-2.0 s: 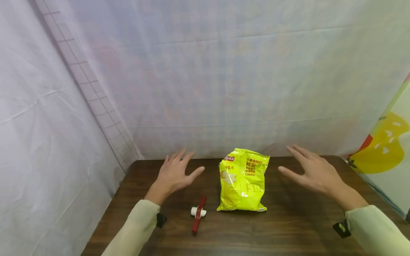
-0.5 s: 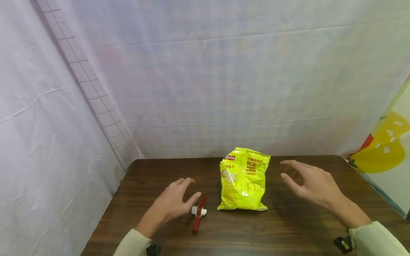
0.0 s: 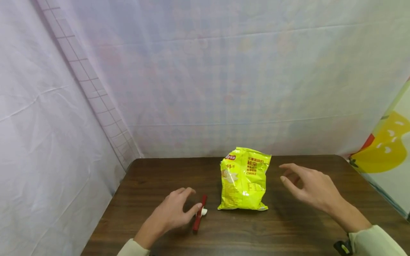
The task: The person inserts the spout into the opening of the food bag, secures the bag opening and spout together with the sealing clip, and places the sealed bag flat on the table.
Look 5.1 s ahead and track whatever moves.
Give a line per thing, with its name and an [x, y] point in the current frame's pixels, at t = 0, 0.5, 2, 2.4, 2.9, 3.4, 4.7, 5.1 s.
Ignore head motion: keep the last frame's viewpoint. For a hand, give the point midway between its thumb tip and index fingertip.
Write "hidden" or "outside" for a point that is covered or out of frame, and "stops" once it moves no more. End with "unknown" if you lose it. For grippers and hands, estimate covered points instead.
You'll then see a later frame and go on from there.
red sealing clip: [200, 213] [200, 210] [218, 220] [223, 226] [231, 228] [233, 228] stops
white plastic spout: [201, 211] [198, 210] [215, 221] [221, 225] [227, 226] [231, 222] stops
left hand: [205, 197] [208, 207] [224, 221] [230, 226] [237, 228] [240, 223] stops
right hand: [282, 172] [283, 175] [268, 197] [261, 206] [255, 219] [257, 221] [259, 227] [260, 226]

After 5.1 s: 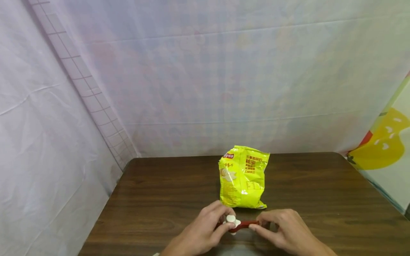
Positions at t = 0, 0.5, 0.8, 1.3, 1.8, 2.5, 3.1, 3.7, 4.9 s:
red sealing clip: [235, 228] [235, 229] [236, 230] [235, 233] stops
white plastic spout: [232, 221] [232, 222] [232, 223] [233, 226] [234, 228] [236, 226] [231, 218] [229, 211] [220, 189]
left hand: [240, 220] [240, 219] [240, 220] [241, 224] [242, 226] [243, 223] [237, 213] [235, 205] [225, 183]
right hand: [259, 225] [259, 229] [257, 235] [258, 240] [258, 243] [259, 247] [260, 232] [265, 209] [262, 183]

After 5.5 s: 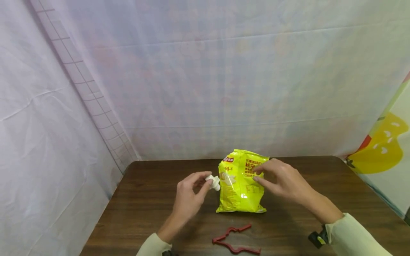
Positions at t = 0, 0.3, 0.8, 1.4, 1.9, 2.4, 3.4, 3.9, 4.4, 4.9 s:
white plastic spout: [214, 182] [213, 178] [212, 174] [210, 169] [210, 166] [211, 162] [217, 161] [222, 163] stops
left hand: [218, 175] [217, 172] [216, 167] [214, 163] [213, 160] [214, 156] [221, 156] [226, 159] [229, 159] [229, 161]
right hand: [259, 175] [258, 170] [256, 164] [254, 160] [252, 156] [249, 153] [246, 154] [245, 155] [244, 157] [243, 159]

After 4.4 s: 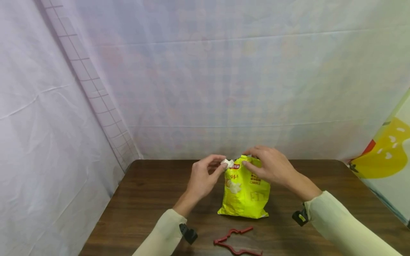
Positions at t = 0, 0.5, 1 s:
right hand: [248, 159] [246, 160] [241, 164]

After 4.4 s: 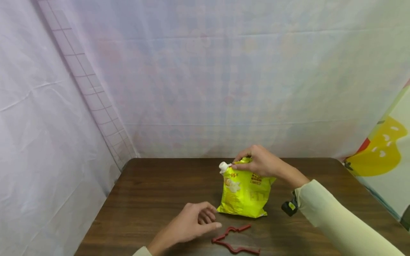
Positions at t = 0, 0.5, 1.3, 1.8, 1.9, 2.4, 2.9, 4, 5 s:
red sealing clip: [233, 239] [233, 239] [230, 244] [227, 234] [226, 231] [225, 223] [221, 211] [209, 196] [216, 184]
left hand: [224, 215] [224, 236] [220, 236] [214, 231] [213, 229] [213, 224] [209, 215] [199, 203] [207, 190]

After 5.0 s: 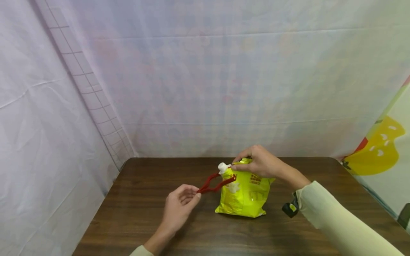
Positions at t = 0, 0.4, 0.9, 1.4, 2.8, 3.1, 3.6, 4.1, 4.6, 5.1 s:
red sealing clip: [215, 183] [218, 180] [222, 177] [225, 177] [228, 177] [228, 176] stops
left hand: [206, 190] [209, 187] [213, 183] [215, 181] [218, 180] stops

